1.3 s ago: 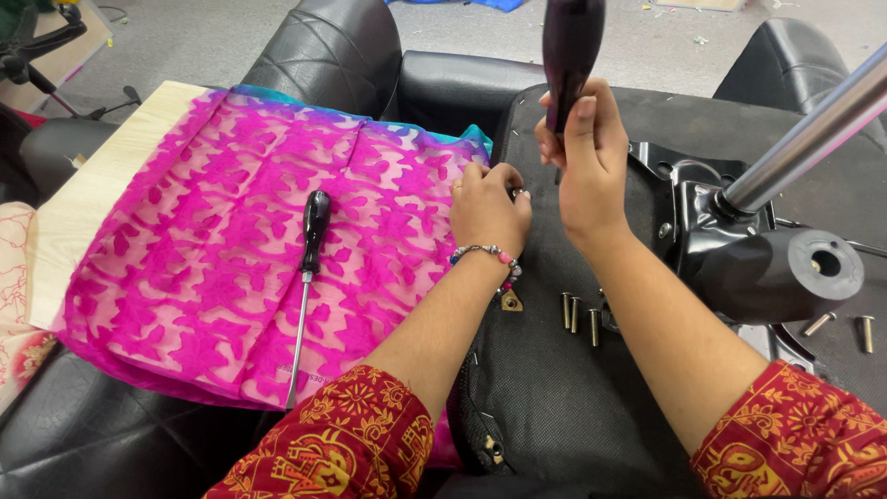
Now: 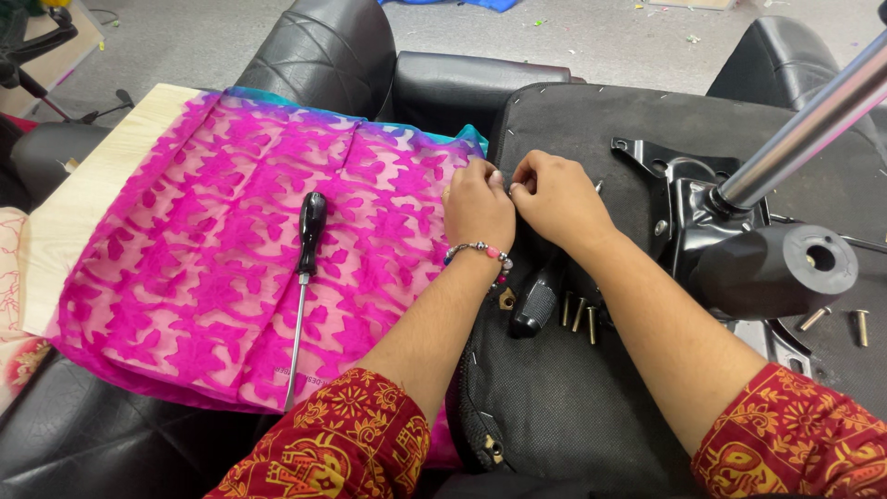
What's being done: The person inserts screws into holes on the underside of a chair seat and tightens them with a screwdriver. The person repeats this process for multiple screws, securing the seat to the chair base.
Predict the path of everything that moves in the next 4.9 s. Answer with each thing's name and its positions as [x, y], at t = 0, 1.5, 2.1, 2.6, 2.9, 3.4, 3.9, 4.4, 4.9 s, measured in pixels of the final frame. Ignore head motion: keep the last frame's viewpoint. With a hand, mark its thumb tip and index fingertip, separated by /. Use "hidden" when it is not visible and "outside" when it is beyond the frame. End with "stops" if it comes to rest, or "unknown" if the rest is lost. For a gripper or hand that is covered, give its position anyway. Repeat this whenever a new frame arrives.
left hand: [497, 173]/[493, 174] [495, 187]/[485, 176] [494, 187]/[483, 174] [498, 187]/[486, 172] [498, 187]/[487, 172] [512, 192]/[515, 181] [510, 191]/[506, 184] stops
right hand: [512, 186]/[522, 182] [508, 191]/[520, 179] [506, 192]/[519, 179] [516, 194]/[517, 182] [513, 191]/[522, 183] [530, 179]/[530, 168] [530, 171]/[529, 164] [539, 168]/[531, 158] [542, 166]/[536, 162]

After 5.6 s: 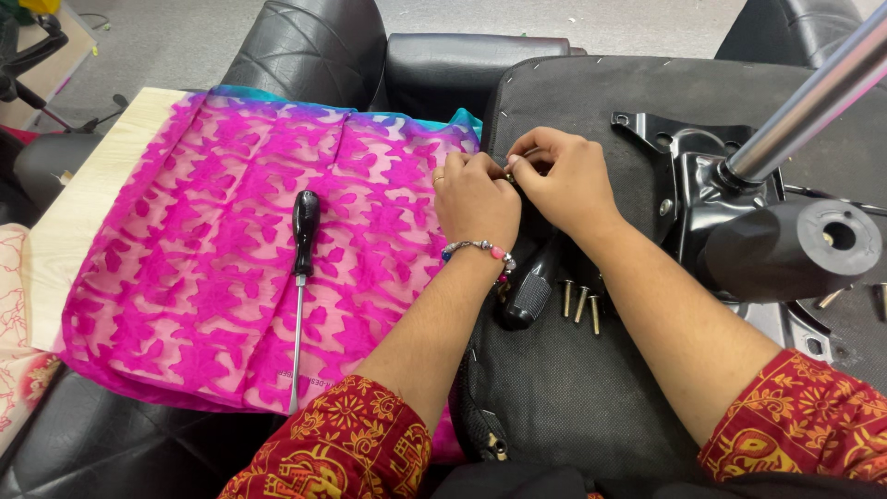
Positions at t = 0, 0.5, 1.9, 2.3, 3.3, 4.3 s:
left hand: [494, 179]/[498, 177] [494, 176]/[497, 177] [494, 177]/[503, 184] [492, 180]/[502, 182] [492, 179]/[490, 164] [515, 177]/[498, 180]
right hand: [517, 159]/[515, 156] [513, 157]/[511, 157] [520, 156]/[515, 146] [525, 153]/[519, 145] [504, 181]/[518, 172] [523, 158]/[518, 154]

